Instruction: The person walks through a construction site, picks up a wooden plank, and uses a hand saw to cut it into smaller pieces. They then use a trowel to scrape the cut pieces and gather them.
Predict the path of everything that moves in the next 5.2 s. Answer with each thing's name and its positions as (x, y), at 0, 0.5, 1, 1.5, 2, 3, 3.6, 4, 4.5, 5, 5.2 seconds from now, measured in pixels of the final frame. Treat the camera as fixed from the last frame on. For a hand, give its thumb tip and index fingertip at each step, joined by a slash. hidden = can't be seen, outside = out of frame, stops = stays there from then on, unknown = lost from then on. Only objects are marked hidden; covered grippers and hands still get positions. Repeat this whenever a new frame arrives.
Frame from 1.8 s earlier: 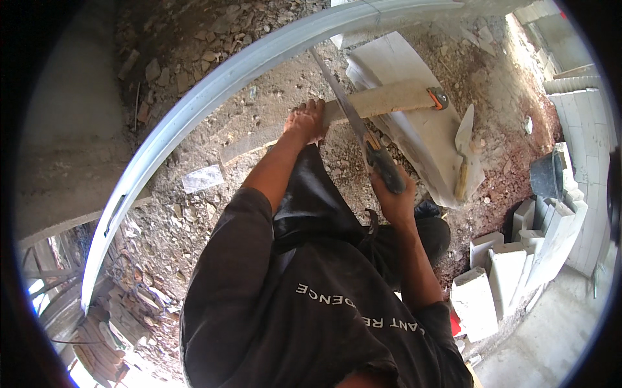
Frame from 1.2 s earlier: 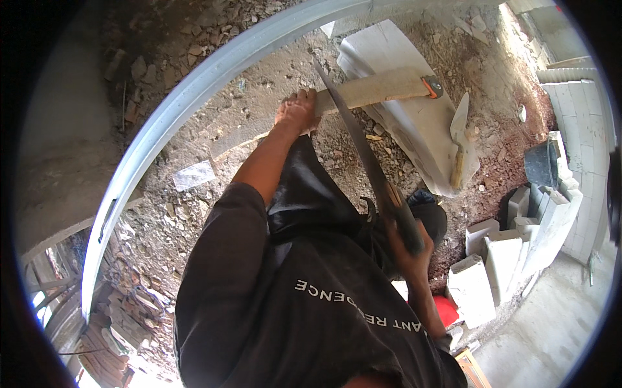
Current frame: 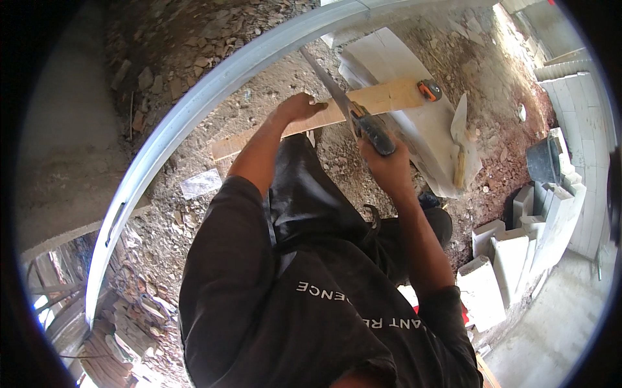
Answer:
hand saw: (350, 111) (368, 163) (367, 167) (368, 172) (375, 192) (371, 182) (363, 143) (369, 146) (479, 202) (460, 221) (456, 206)
long wooden plank: (321, 113) (322, 114) (323, 114) (321, 120) (325, 120) (325, 121) (334, 132) (334, 139) (320, 154) (349, 169) (350, 164)
left hand: (327, 106)/(310, 105) (328, 100)/(311, 108) (321, 96)/(308, 107) (320, 101)/(308, 112) (322, 101)/(310, 111) (323, 101)/(314, 112) (338, 113)/(324, 120) (335, 122)/(318, 126) (319, 153)/(299, 145) (341, 167)/(318, 156) (345, 161)/(320, 150)
right hand: (363, 143)/(369, 144) (378, 206)/(382, 204) (378, 205)/(381, 201) (377, 213)/(382, 211) (385, 243)/(392, 240) (379, 232)/(384, 226) (365, 185)/(371, 184) (376, 188)/(378, 188) (466, 252)/(469, 251) (436, 235)/(446, 237) (461, 215)/(482, 215)

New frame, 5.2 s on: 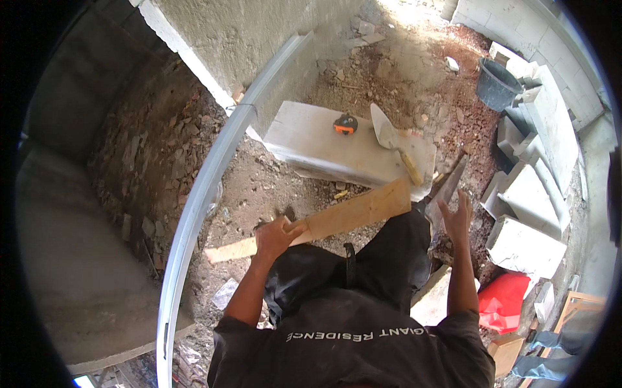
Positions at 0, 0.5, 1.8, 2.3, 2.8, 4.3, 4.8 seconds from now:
long wooden plank: (311, 228) (316, 214) (294, 249) (297, 251) (253, 171) (256, 167) (354, 127)
short wide wooden board: hidden hidden (325, 181) (350, 160) (362, 158) (335, 211) (339, 214)
left hand: (304, 229)/(284, 230) (318, 212)/(298, 210) (278, 182)/(280, 190) (300, 248)/(292, 247) (259, 188)/(258, 182) (238, 155)/(251, 163) (316, 187)/(303, 181)
right hand: (440, 205)/(460, 189) (350, 205)/(367, 193) (319, 173)/(325, 179) (340, 157)/(344, 164) (357, 150)/(360, 159) (314, 199)/(321, 180) (331, 166)/(328, 163)

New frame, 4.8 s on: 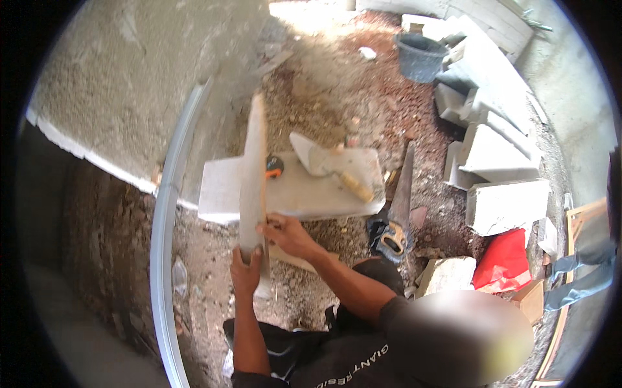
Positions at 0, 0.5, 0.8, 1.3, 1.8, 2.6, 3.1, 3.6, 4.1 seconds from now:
hand saw: (400, 209) (404, 199) (399, 207) (401, 206) (437, 147) (313, 244) (236, 232) (231, 240) (227, 235)
long wooden plank: (253, 194) (244, 212) (243, 223) (225, 237) (223, 243) (220, 249) (215, 253) (218, 246) (217, 242)
left hand: (259, 251)/(246, 247) (246, 234)/(232, 237) (236, 240)/(227, 240) (222, 243)/(214, 251) (221, 261)/(217, 254) (235, 263)/(225, 266) (231, 259)/(224, 267) (247, 252)/(227, 248) (248, 251)/(227, 246)
right hand: (261, 228)/(259, 223) (383, 234)/(392, 226) (378, 257)/(388, 246) (388, 248)/(398, 236) (452, 206)/(456, 194) (371, 260)/(369, 251) (275, 235)/(274, 227) (268, 251)/(255, 231) (258, 245)/(244, 225)

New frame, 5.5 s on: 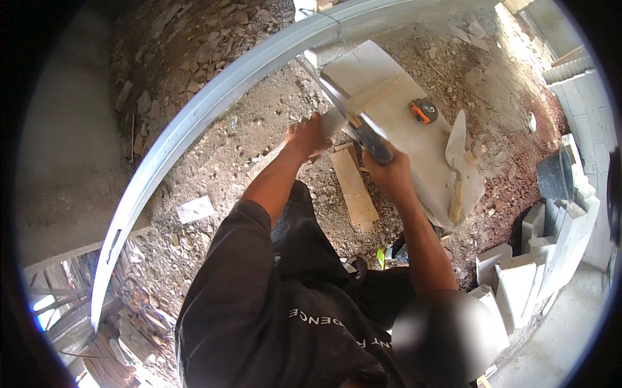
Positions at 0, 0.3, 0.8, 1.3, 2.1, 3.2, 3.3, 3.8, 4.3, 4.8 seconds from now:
hand saw: (348, 114) (365, 143) (365, 132) (353, 123) (388, 183) (380, 168) (379, 170) (385, 180) stops
long wooden plank: (335, 118) (343, 141) (344, 139) (332, 141) (324, 133) (280, 152) (283, 146) (320, 121) (332, 140) (375, 96)
left hand: (329, 144)/(315, 121) (336, 160)/(326, 134) (339, 156)/(331, 158) (328, 140)/(313, 137) (324, 127)/(304, 132) (285, 128)/(278, 130) (287, 124)/(281, 125) (295, 96)/(302, 97) (329, 121)/(315, 115) (383, 104)/(346, 64)
right hand: (367, 157)/(372, 140) (380, 189)/(386, 171) (382, 181)/(386, 168) (368, 165)/(373, 150) (406, 234)/(413, 216) (409, 209)/(410, 203) (408, 213)/(410, 206) (400, 197)/(408, 185) (361, 179)/(364, 169) (399, 159)/(411, 147)

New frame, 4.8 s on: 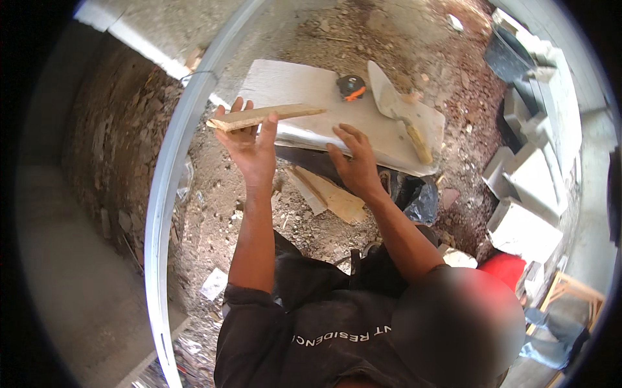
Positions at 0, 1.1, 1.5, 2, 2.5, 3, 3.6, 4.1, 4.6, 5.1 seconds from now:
long wooden plank: (264, 115) (300, 95) (301, 96) (306, 95) (300, 100) (299, 99) (262, 95) (283, 111) stops
trowel with wooden handle: (398, 111) (399, 106) (372, 104) (405, 112) (354, 112) (419, 98) (407, 113) (392, 107) (401, 122) (401, 122)
left hand: (274, 117)/(226, 108) (292, 95)/(283, 68) (293, 95)/(283, 74) (292, 93)/(283, 75) (291, 102)/(284, 85) (286, 102)/(279, 85) (226, 99)/(217, 98) (253, 146)/(240, 151) (315, 319)/(302, 303) outside
right hand: (330, 148)/(335, 130) (402, 136)/(416, 125) (377, 171)/(393, 142) (363, 159)/(377, 141) (375, 160)/(378, 158) (389, 151)/(391, 150) (401, 144)/(414, 140) (397, 140)/(412, 133) (429, 223)/(434, 220) (436, 160)/(432, 152)

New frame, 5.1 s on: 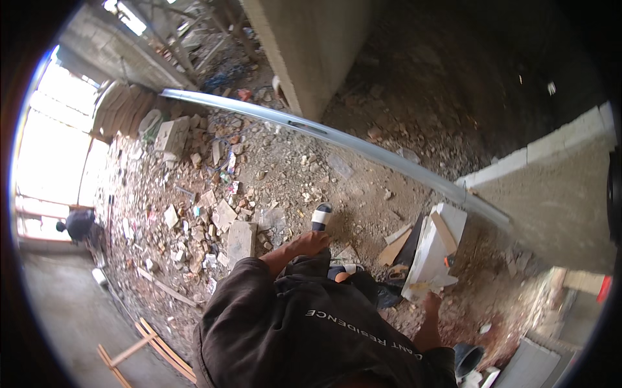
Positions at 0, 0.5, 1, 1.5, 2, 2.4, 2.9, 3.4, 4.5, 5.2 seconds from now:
left hand: (327, 246)/(326, 243) (196, 163)/(214, 155) (71, 222)/(80, 199) (54, 199)/(75, 163) (81, 206)/(107, 181) (95, 235)/(129, 198) (146, 223)/(153, 194) (244, 195)/(247, 195) (242, 212)/(242, 212) (299, 279)/(303, 283)
right hand: (423, 294)/(425, 293) (372, 232)/(374, 234) (354, 197)/(360, 199) (361, 187)/(368, 189) (357, 226)/(362, 230) (354, 216)/(360, 220) (354, 223)/(359, 227) (348, 235)/(353, 241) (353, 266)/(353, 266) (374, 133)/(378, 136)

